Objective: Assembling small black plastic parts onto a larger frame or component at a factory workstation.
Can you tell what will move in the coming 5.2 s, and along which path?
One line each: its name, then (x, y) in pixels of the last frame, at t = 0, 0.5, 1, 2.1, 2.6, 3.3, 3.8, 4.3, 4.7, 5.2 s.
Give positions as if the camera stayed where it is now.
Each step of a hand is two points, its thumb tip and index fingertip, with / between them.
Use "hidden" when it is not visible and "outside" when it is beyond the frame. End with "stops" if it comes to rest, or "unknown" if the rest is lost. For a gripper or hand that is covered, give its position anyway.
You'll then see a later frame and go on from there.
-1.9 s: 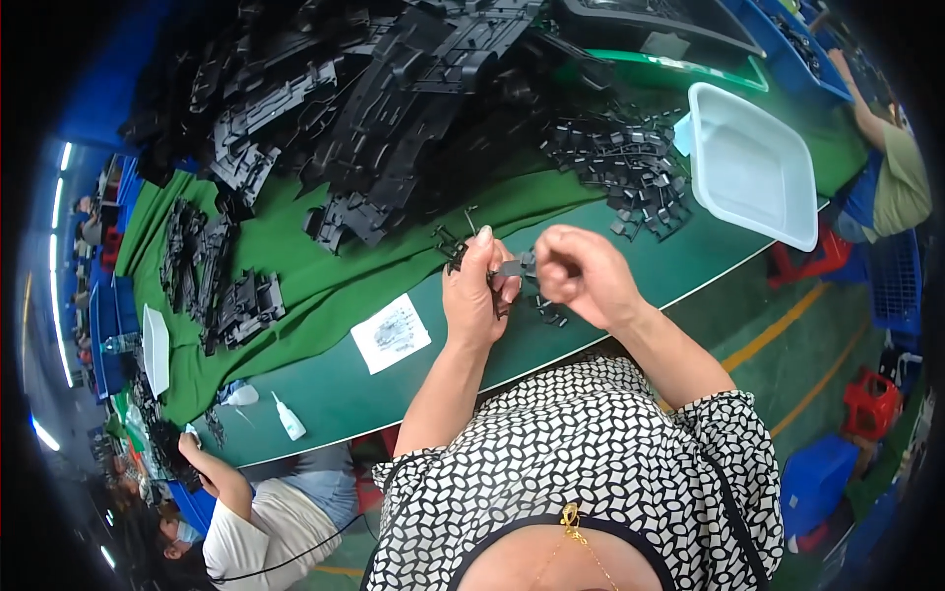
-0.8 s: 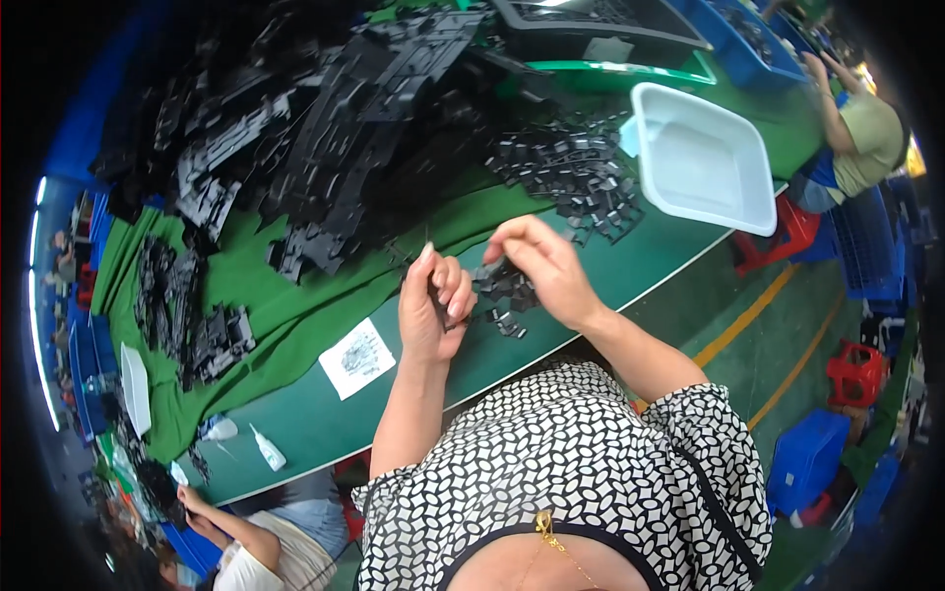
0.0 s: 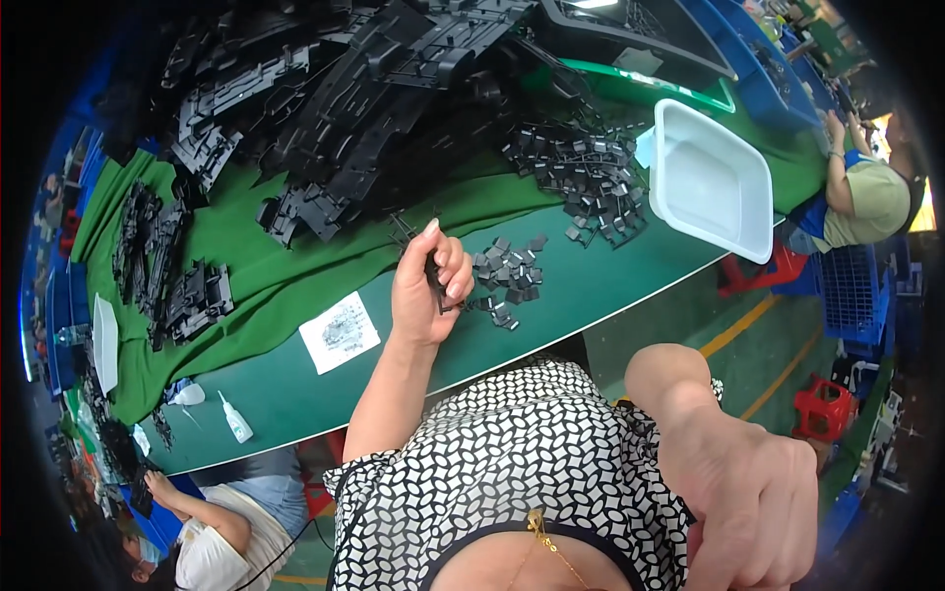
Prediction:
bundle of black plastic sprues: (424, 259) (432, 259) (440, 250) (439, 249) (452, 258) (438, 256) (458, 260) (428, 256) (454, 257) (422, 263)
small black sprue with tabs: hidden hidden hidden (477, 244) (489, 266) (479, 266) (488, 258) (448, 259) hidden hidden
left hand: (426, 225)/(436, 264) (442, 229)/(458, 263) (464, 235)/(479, 216) (469, 232)/(469, 259) (475, 248)/(483, 275) (463, 242)/(462, 275) (491, 259)/(496, 281) (454, 249)/(441, 285) (478, 246)/(474, 276) (440, 262)/(429, 299)
right hand: outside/(764, 525) outside/(749, 538) (759, 529)/(744, 490) (498, 272)/(508, 269) (495, 254)/(492, 286) (495, 266)/(495, 300) (504, 246)/(497, 282) (525, 223)/(522, 256) (503, 239)/(494, 265) (520, 229)/(525, 262)

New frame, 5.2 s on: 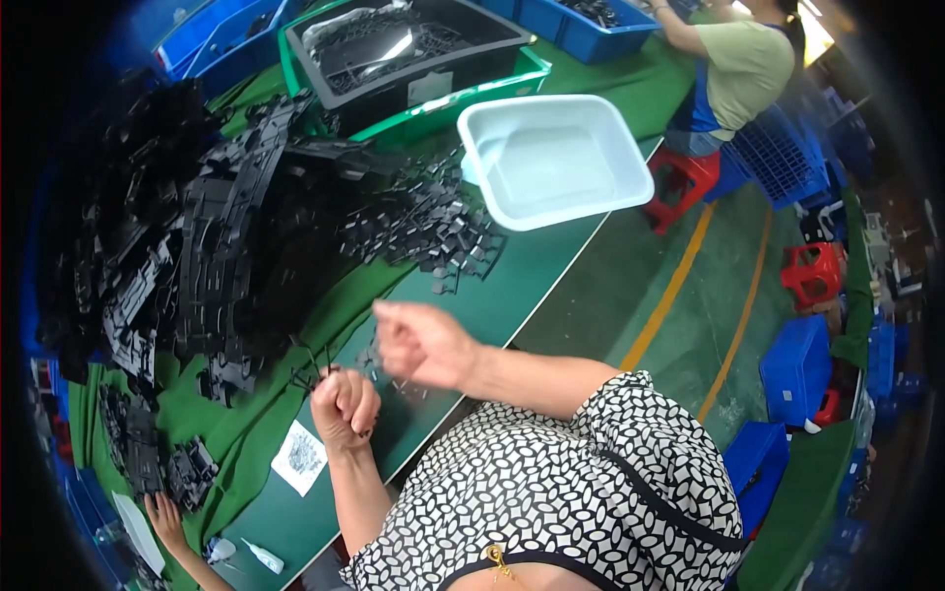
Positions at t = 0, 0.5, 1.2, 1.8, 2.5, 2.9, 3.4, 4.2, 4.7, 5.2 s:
bundle of black plastic sprues: (320, 378) (316, 366) (354, 368) (349, 366) (333, 367) (334, 368) (335, 366) (345, 366) (337, 366) (323, 377)
small black sprue with tabs: hidden hidden hidden hidden hidden (414, 254) (373, 353) (371, 355) (367, 366) (357, 399)
left hand: (333, 371)/(342, 403) (313, 340)/(344, 351) (359, 350)/(385, 386) (361, 346)/(373, 383) (322, 340)/(344, 344) (322, 339)/(352, 359) (347, 344)/(365, 358) (362, 353)/(376, 370) (345, 342)/(370, 363) (311, 344)/(332, 374)
right hand: (383, 311)/(400, 336) (391, 316)/(379, 308) (370, 308)/(376, 331) (365, 322)/(385, 350) (413, 240)/(409, 230) (405, 235)/(404, 233) (364, 331)/(374, 349) (366, 315)/(377, 339) (362, 341)/(384, 360) (376, 302)/(398, 328)

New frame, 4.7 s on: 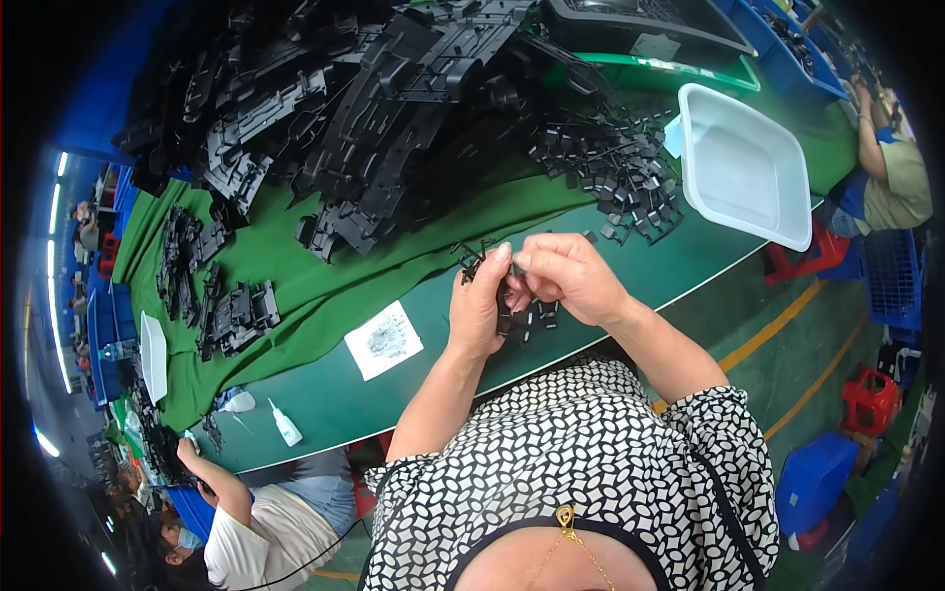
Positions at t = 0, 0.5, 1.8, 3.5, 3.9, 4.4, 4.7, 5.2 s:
bundle of black plastic sprues: (477, 267) (457, 273) (458, 267) (477, 276) (477, 270) (479, 259) (476, 256) (462, 266)
small black sprue with tabs: (512, 281) (485, 309) hidden hidden hidden hidden hidden hidden
small black sprue with tabs: hidden hidden hidden hidden (620, 152) (536, 211) (519, 240) (516, 253)
left hand: (497, 247)/(512, 279) (458, 235)/(467, 274) (471, 236)/(478, 279) (486, 251)/(510, 244) (486, 241)/(503, 264) (506, 245)/(521, 260) (502, 242)/(516, 263) (487, 247)/(495, 271)
right hand: (522, 253)/(535, 282) (550, 221)/(563, 257) (545, 234)/(551, 261) (605, 169)/(599, 159) (621, 155)/(626, 150) (552, 228)/(559, 220) (529, 254)/(532, 247) (545, 219)/(533, 236)

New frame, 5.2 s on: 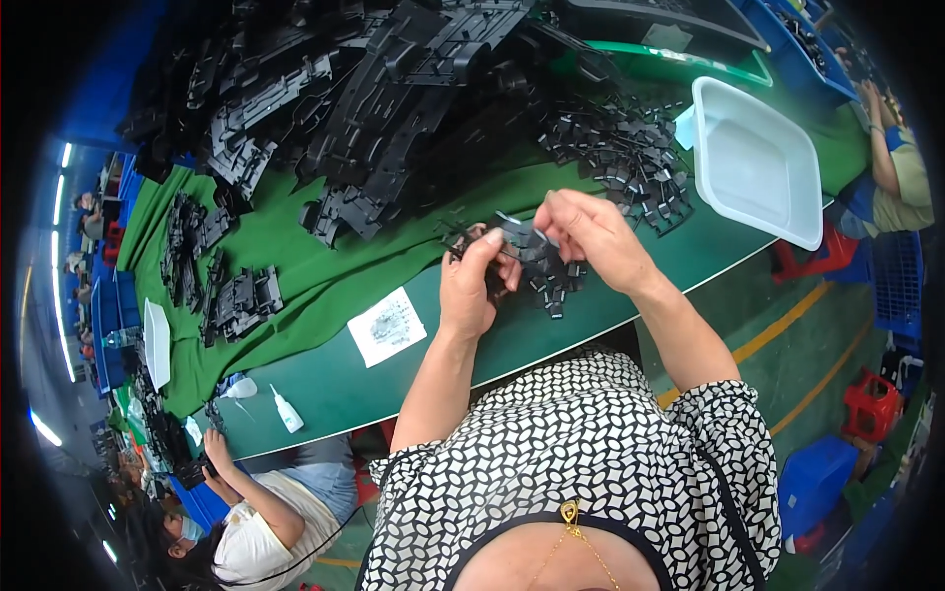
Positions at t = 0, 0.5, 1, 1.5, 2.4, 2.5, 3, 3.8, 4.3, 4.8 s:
bundle of black plastic sprues: (468, 253) (481, 250) (464, 265) (457, 256) (489, 248) (487, 254) (465, 256) (467, 263) (459, 267) (455, 240)
small black sprue with tabs: (523, 241) (536, 273) (495, 269) (500, 271) hidden hidden hidden hidden hidden hidden
left hand: (494, 234)/(501, 259) (506, 236)/(512, 261) (466, 233)/(467, 271) (476, 234)/(483, 266) (514, 241)/(521, 273) (513, 242)/(515, 277) (492, 240)/(493, 277) (495, 263)/(485, 303) (441, 230)/(472, 214) (481, 214)/(489, 248)
right hand: (553, 207)/(540, 224) (535, 228)/(523, 257) (587, 196)/(587, 227) (543, 226)/(547, 255) (528, 243)/(525, 266) (533, 236)/(525, 268) (554, 216)/(550, 252) (572, 188)/(584, 231) (536, 249)/(533, 239) (537, 239)/(536, 230)

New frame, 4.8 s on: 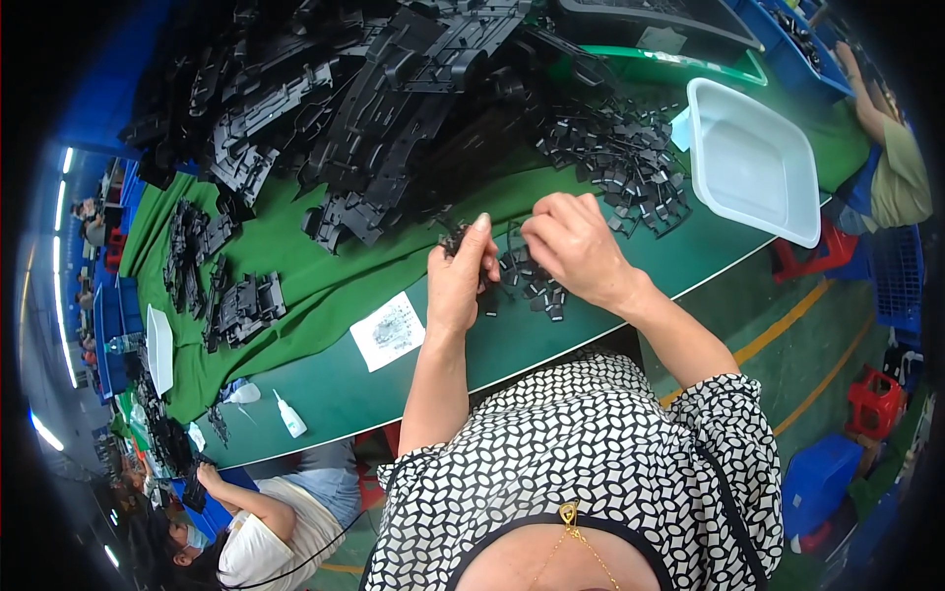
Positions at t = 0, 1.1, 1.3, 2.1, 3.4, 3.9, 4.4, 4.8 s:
bundle of black plastic sprues: (456, 244) (453, 264) (470, 259) (445, 263) (478, 255) (462, 253) stops
small black sprue with tabs: (515, 244) (481, 263) (514, 269) (495, 268) hidden hidden hidden hidden
left hand: (481, 218)/(489, 251) (461, 234)/(470, 272) (494, 244)/(501, 277) (454, 226)/(468, 260) (504, 239)/(512, 259) (485, 237)/(481, 278) (471, 230)/(493, 231) (467, 223)/(483, 253)
right hand: (537, 242)/(536, 233) (558, 199)/(565, 236) (534, 217)/(526, 248) (526, 226)/(523, 259) (519, 233)/(516, 264) (557, 201)/(569, 237) (580, 165)/(584, 158) (590, 143)/(591, 139)

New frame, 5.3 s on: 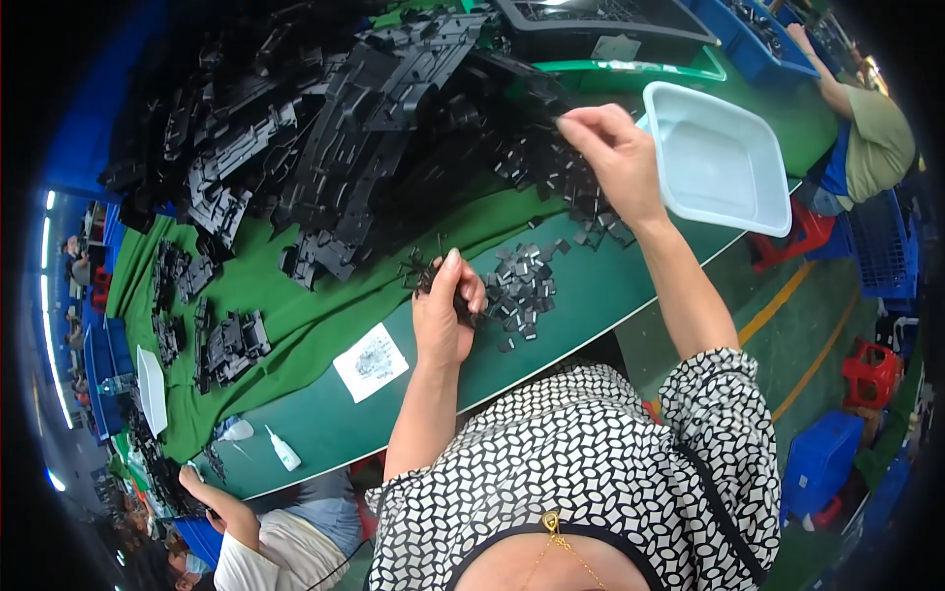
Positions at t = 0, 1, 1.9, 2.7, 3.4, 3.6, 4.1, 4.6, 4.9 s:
bundle of black plastic sprues: (436, 284) (437, 276) (441, 275) (448, 276) (452, 269) (449, 273) (442, 274) (447, 283) (458, 279)
pile of black sprues with small tabs: (561, 170) (559, 161) (691, 121) (703, 158) stops
small black sprue with tabs: hidden hidden (581, 132) (581, 132) (584, 132) (587, 143) (588, 191) (521, 217) (485, 254)
left hand: (449, 253)/(462, 278) (452, 256)/(464, 277) (456, 253)/(467, 275) (459, 253)/(469, 276) (467, 251)/(476, 273) (465, 254)/(476, 275) (462, 253)/(474, 275) (467, 262)/(483, 286) (483, 267)/(498, 283)
right hand: (567, 126)/(569, 121) (553, 194)/(548, 131) (709, 117)/(705, 83) (603, 125)/(607, 113) (594, 123)/(588, 109) (601, 136)/(597, 132) (619, 187)/(619, 174) (536, 227)/(545, 224) (507, 255)/(511, 241)

